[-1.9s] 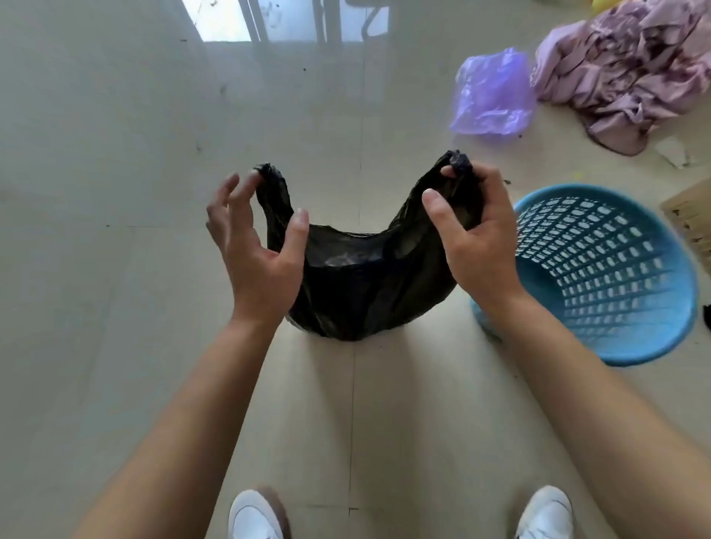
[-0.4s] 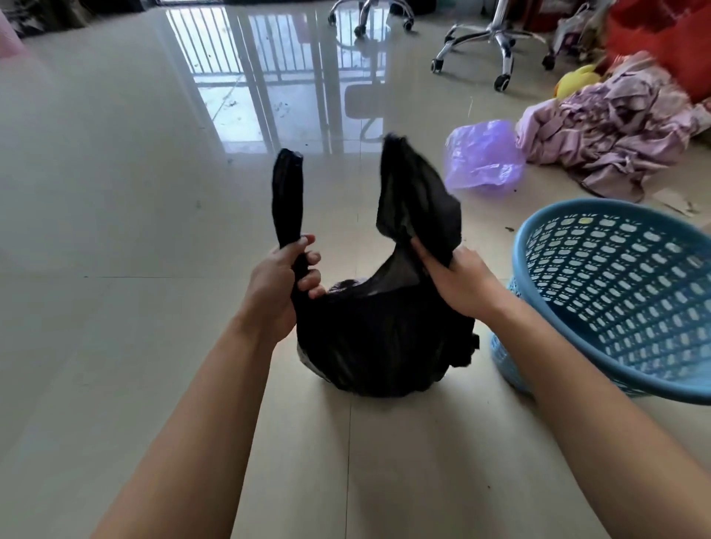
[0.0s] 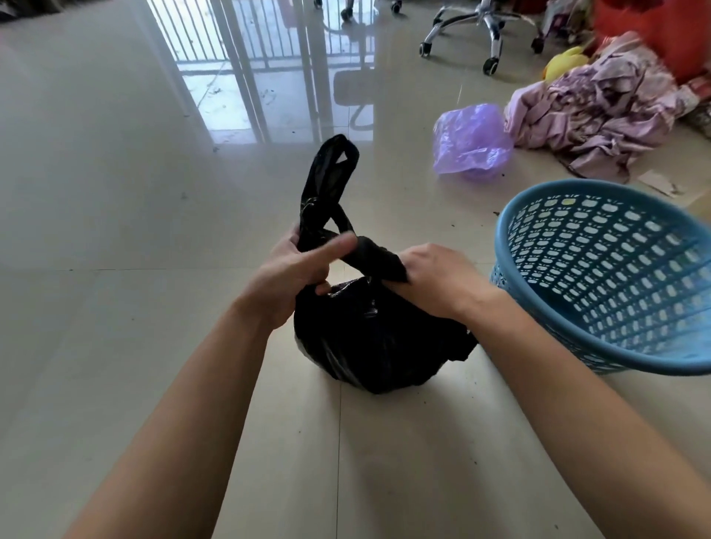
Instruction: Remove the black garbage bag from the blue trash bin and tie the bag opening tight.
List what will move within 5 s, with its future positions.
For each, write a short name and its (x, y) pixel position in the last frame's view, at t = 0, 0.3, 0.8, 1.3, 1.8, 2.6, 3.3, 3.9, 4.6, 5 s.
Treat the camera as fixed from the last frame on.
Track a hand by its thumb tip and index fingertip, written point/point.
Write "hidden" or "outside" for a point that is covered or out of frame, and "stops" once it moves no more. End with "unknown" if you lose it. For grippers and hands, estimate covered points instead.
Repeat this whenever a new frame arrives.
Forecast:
black garbage bag: (375, 331) (366, 335) (368, 345) (372, 355) (374, 340) (367, 335) (367, 340) (374, 337) (364, 340) (377, 315)
left hand: (351, 237)/(326, 241) (296, 200)/(295, 230) (355, 280)/(333, 278) (351, 266)/(344, 296) (340, 254)/(368, 263) (344, 269)/(349, 264) (342, 263)/(329, 252) (302, 263)/(320, 263) (287, 283)/(286, 314) (329, 275)/(330, 278)
right hand: (377, 272)/(400, 280) (380, 294)/(397, 285) (393, 287)/(401, 303) (387, 320)/(389, 318) (402, 244)/(400, 246) (388, 273)/(387, 281) (393, 276)/(371, 296) (415, 253)/(408, 255) (392, 286)/(405, 310) (406, 255)/(398, 251)

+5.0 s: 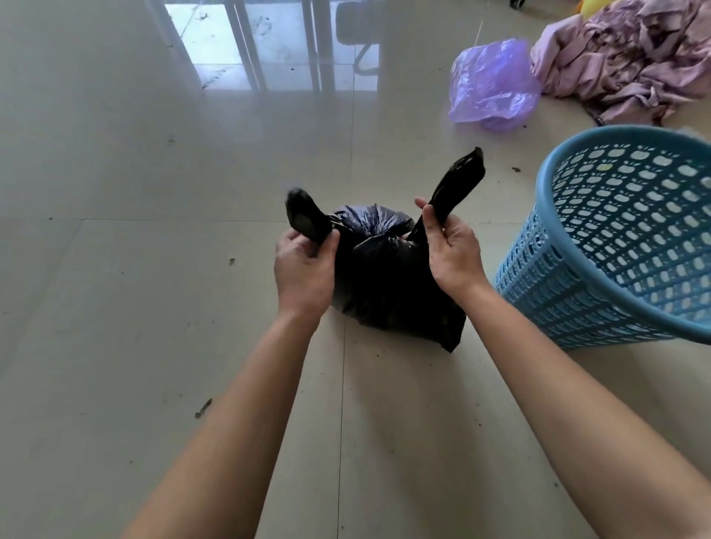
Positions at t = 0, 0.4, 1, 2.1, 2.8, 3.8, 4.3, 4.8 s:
black garbage bag: (389, 275) (402, 282) (387, 321) (398, 310) (398, 316) (379, 297) (386, 306) (386, 318)
left hand: (338, 230)/(338, 232) (356, 203)/(361, 212) (354, 258)/(354, 269) (363, 251)/(373, 249) (376, 237)/(396, 257) (378, 260)/(337, 247) (362, 269)/(354, 260) (350, 259)/(348, 254)
right hand: (424, 209)/(414, 205) (427, 221)/(415, 228) (409, 268)/(409, 272) (411, 235)/(402, 238) (417, 203)/(405, 213) (430, 225)/(434, 247) (402, 278)/(382, 257) (377, 265)/(373, 257)

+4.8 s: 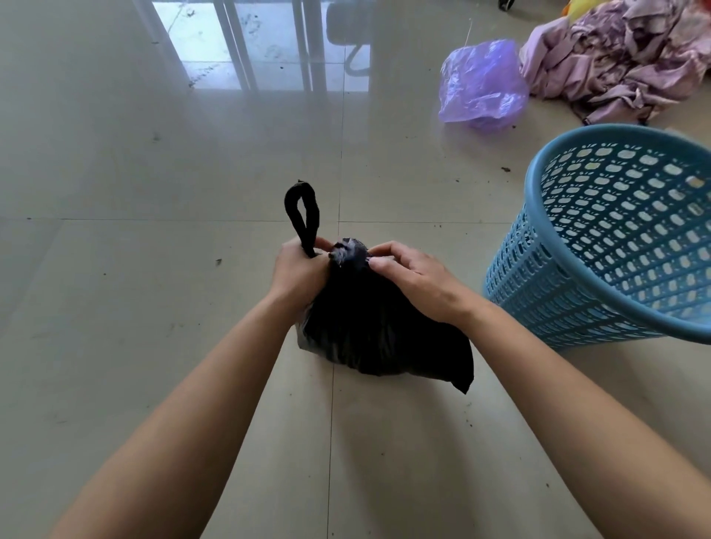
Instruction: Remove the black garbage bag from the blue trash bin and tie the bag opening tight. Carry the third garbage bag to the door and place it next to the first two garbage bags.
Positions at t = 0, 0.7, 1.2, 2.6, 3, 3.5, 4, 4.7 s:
black garbage bag: (375, 318) (374, 318) (388, 313) (356, 343) (359, 355) hidden hidden hidden
left hand: (339, 258)/(337, 254) (346, 252)/(356, 237) (349, 265)/(337, 252) (313, 293)/(299, 307) (310, 312)/(312, 325) unknown
right hand: (366, 264)/(362, 257) (381, 260)/(367, 252) (399, 238)/(386, 229) (395, 301)/(417, 291) (405, 310)/(409, 292) unknown

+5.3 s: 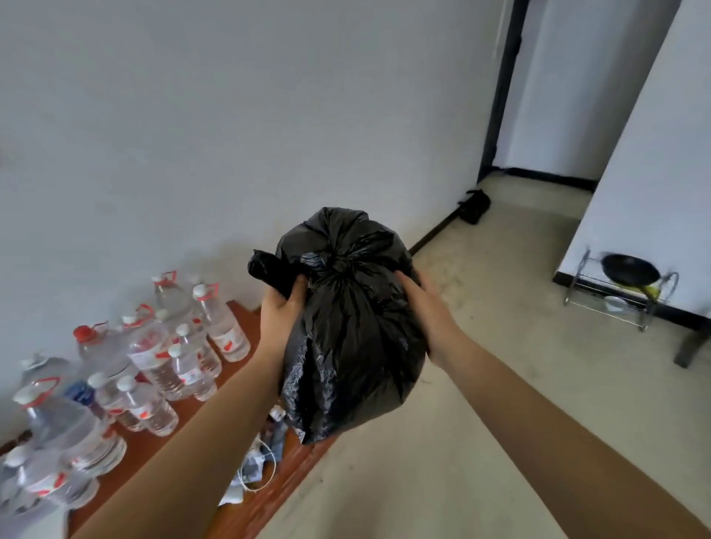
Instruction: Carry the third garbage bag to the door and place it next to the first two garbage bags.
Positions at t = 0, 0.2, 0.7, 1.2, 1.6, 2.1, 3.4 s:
black garbage bag: (349, 320) (378, 269) (450, 192) (494, 146) (507, 129) (536, 103) (493, 131)
left hand: (306, 270)/(306, 272) (346, 226)/(343, 230) (432, 166)/(432, 168) (482, 124)/(480, 125) (498, 111)/(498, 112) (527, 90)/(525, 90) (485, 128)/(485, 131)
right hand: (390, 269)/(391, 264) (414, 229)/(415, 230) (482, 166)/(478, 180) (521, 127)/(518, 137) (527, 113)/(526, 120) (554, 93)/(554, 96) (502, 127)/(501, 129)

